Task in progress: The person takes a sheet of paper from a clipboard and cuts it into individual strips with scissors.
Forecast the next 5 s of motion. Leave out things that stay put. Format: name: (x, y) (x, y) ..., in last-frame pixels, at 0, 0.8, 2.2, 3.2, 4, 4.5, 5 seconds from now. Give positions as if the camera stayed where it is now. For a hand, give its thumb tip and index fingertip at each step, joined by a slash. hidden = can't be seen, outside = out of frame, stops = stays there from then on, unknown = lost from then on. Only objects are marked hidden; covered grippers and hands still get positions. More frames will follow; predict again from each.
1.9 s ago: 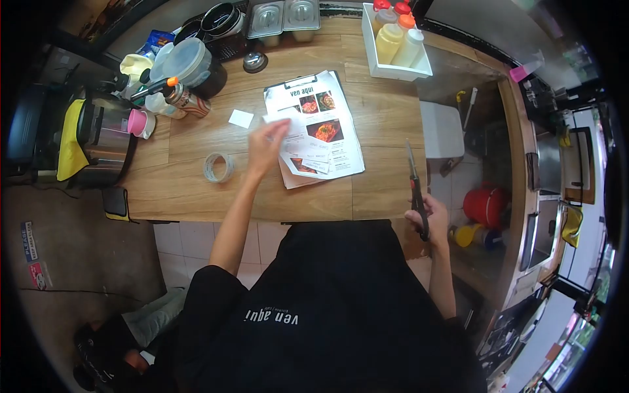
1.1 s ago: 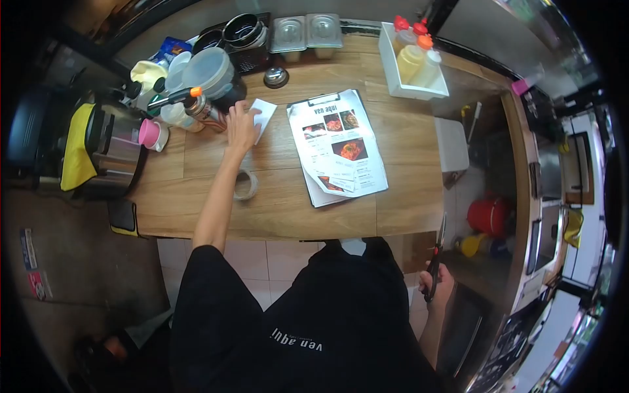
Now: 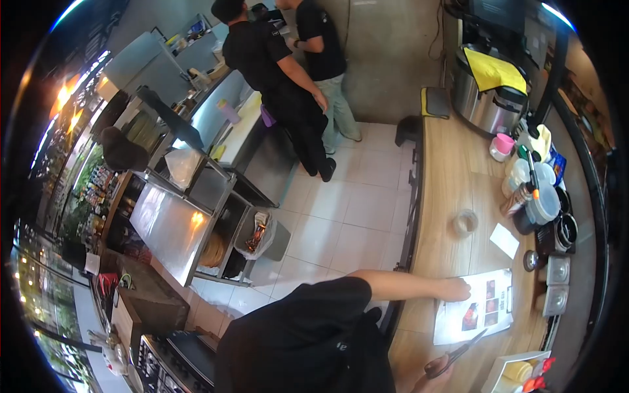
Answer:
black and red scissors: (452, 357) (454, 344) (433, 313) outside (436, 352) (438, 362) (443, 374)
paper label strip: hidden (460, 303) (399, 313) (412, 318) (441, 305) (468, 334) (475, 354)
left hand: (460, 299)/(458, 296) (455, 310)/(462, 298) (402, 317)/(406, 310) (414, 316)/(416, 317) (446, 305)/(453, 295) (471, 339)/(484, 327) (475, 359)/(490, 349)
right hand: (450, 353)/(443, 359) (450, 342)/(444, 341) (415, 322)/(430, 313) (481, 388)/(476, 388) (405, 364)/(432, 340) (406, 364)/(439, 353) (421, 369)/(439, 364)

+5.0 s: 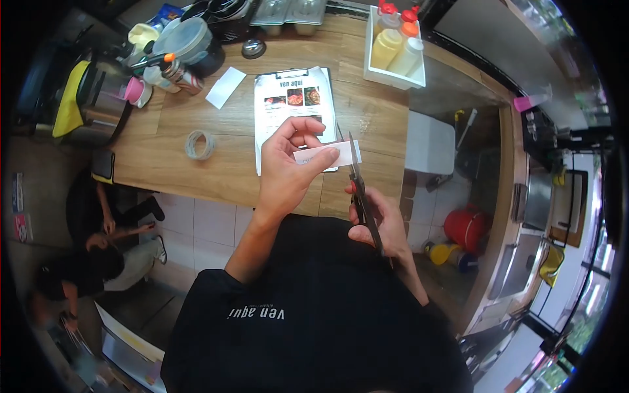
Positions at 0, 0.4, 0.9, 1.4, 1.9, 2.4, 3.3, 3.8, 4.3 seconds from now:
black and red scissors: (360, 189) (372, 196) (404, 206) (371, 204) (373, 198) (377, 198) (378, 195) (369, 187) (406, 178)
paper label strip: (328, 154) (353, 159) (331, 177) (347, 167) (350, 164) (359, 164) (362, 159) (352, 154) (352, 179)
left hand: (336, 153)/(325, 129) (358, 156)/(351, 134) (319, 181)/(323, 192) (343, 161)/(333, 155) (353, 158)/(343, 153) (361, 159)/(353, 153) (365, 156)/(358, 148) (358, 149)/(349, 143) (356, 190)/(354, 147)
right hand: (345, 236)/(348, 190) (354, 235)/(364, 198) (373, 234)/(398, 191) (352, 257)/(359, 198) (351, 242)/(360, 191) (354, 242)/(367, 194) (355, 229)/(368, 199) (355, 209)/(362, 200) (380, 195)/(390, 180)

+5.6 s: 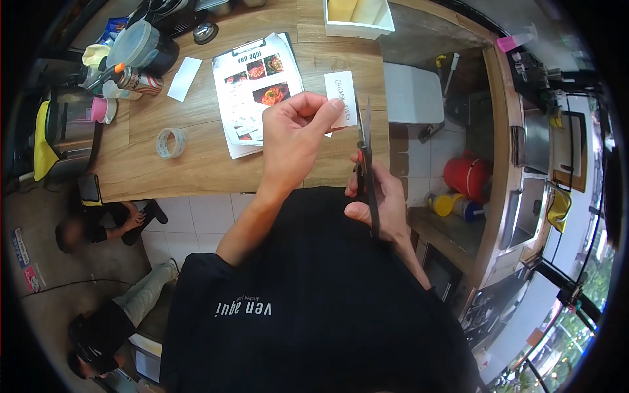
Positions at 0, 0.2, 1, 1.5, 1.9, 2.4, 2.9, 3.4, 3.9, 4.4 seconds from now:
black and red scissors: (367, 162) (368, 160) (370, 156) (369, 153) (372, 152) (376, 153) (380, 158) (361, 144) (370, 120) (383, 108)
paper label strip: (341, 98) (346, 97) (349, 98) (350, 95) (356, 95) (361, 96) (367, 106) (332, 109) (326, 146) (328, 124)
left hand: (336, 102)/(339, 108) (342, 100)/(343, 106) (344, 104)/(346, 107) (344, 102)/(345, 102) (347, 101)/(349, 101) (356, 101)/(355, 101) (362, 114)/(363, 111) (331, 114)/(332, 115) (320, 150)/(318, 123) (332, 138)/(336, 139)
right hand: (342, 210)/(353, 159) (340, 212)/(354, 157) (344, 207)/(352, 156) (340, 204)/(356, 161) (342, 201)/(358, 167) (343, 201)/(362, 166) (346, 196)/(364, 157) (343, 174)/(351, 160) (343, 147)/(355, 130) (343, 132)/(361, 113)

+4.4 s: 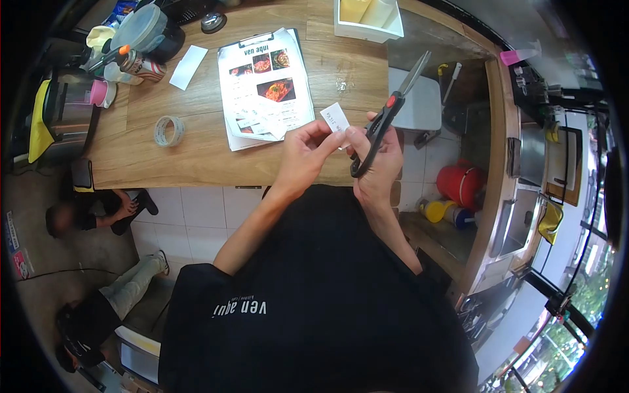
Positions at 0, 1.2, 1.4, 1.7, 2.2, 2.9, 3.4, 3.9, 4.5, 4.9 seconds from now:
black and red scissors: (391, 110) (372, 158) (373, 158) (372, 160) (373, 156) (376, 159) (375, 156) (373, 154) (347, 138) (367, 147)
paper label strip: (336, 121) (356, 100) (358, 100) (360, 101) (362, 98) (367, 101) (367, 106) (366, 110) (329, 105) (143, 151)
left hand: (339, 135)/(342, 136) (355, 108)/(354, 113) (356, 108)/(356, 112) (357, 109)/(355, 114) (357, 108)/(357, 111) (360, 103)/(364, 108) (367, 96)/(369, 101) (362, 99)/(364, 104) (323, 99)/(323, 106) (138, 149)/(141, 152)
right hand: (351, 130)/(368, 113) (348, 209)/(356, 158) (349, 210)/(357, 159) (349, 208)/(358, 162) (345, 202)/(360, 166) (346, 200)/(362, 171) (344, 199)/(362, 163) (337, 196)/(354, 156) (335, 160)/(339, 155) (354, 162)/(357, 159)

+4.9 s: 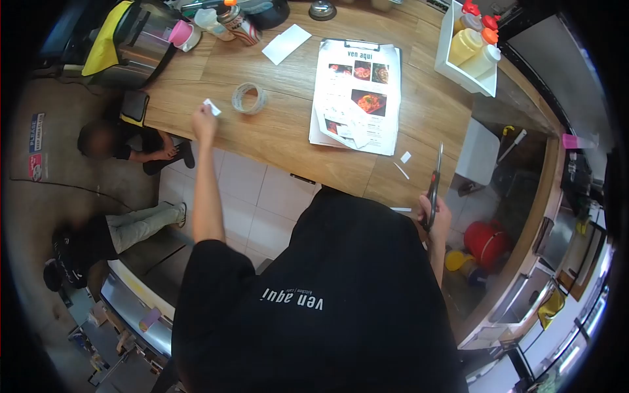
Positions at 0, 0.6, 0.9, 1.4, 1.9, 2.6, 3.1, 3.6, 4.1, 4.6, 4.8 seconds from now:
black and red scissors: (434, 187) (433, 188) (421, 197) (441, 148) (434, 181) (422, 196) (428, 202) (433, 202) (434, 199) (448, 174) (475, 179)
paper label strip: hidden hidden (361, 136) (372, 137) (376, 133) (417, 145) (432, 169) (437, 170) (412, 161) (411, 171) (434, 163)
thin paper sliver: (401, 209) (401, 209) (401, 209) (413, 166) (418, 171) stops
left hand: (208, 103)/(209, 108) (356, 133)/(359, 118) (353, 132)/(356, 119) (364, 141)/(376, 127) (369, 141)/(379, 127) (418, 152)/(412, 153) (425, 177)/(411, 173) (433, 177)/(423, 176) (417, 170)/(411, 172) (415, 179)/(416, 162) (432, 173)/(431, 168)
right hand: (420, 196)/(422, 194) (416, 197)/(422, 195) (406, 209)/(414, 204) (421, 155)/(425, 147) (415, 192)/(421, 184) (405, 232)/(414, 192) (410, 241)/(417, 203) (409, 238)/(419, 207) (412, 221)/(417, 205) (419, 184)/(430, 171) (439, 179)/(453, 169)

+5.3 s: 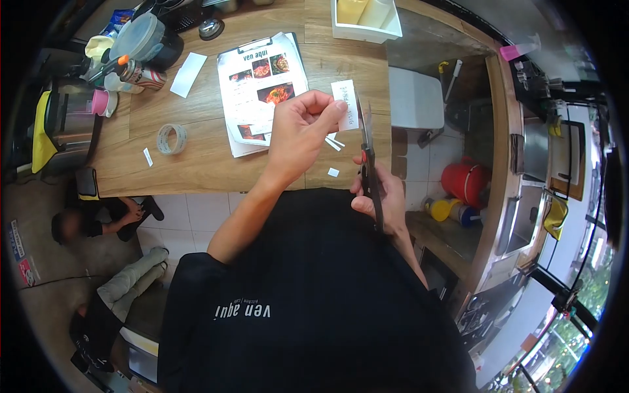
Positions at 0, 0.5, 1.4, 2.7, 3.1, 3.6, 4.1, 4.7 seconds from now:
black and red scissors: (369, 162) (374, 160) (378, 159) (379, 161) (361, 148) (376, 129) (390, 113) (363, 161)
paper label strip: (345, 104) (355, 101) (364, 103) (372, 118) (310, 138) (331, 154) (337, 123) (343, 102)
left hand: (341, 104)/(343, 109) (349, 102)/(352, 106) (361, 103)/(360, 108) (368, 121)/(366, 123) (318, 137)/(314, 136) (324, 152)/(323, 127) (340, 132)/(343, 127) (339, 107)/(343, 103)
right hand: (347, 203)/(355, 160) (352, 206)/(359, 161) (351, 203)/(362, 168) (350, 193)/(363, 170) (353, 173)/(354, 165) (351, 154)/(359, 138) (346, 135)/(358, 122) (345, 208)/(349, 160)

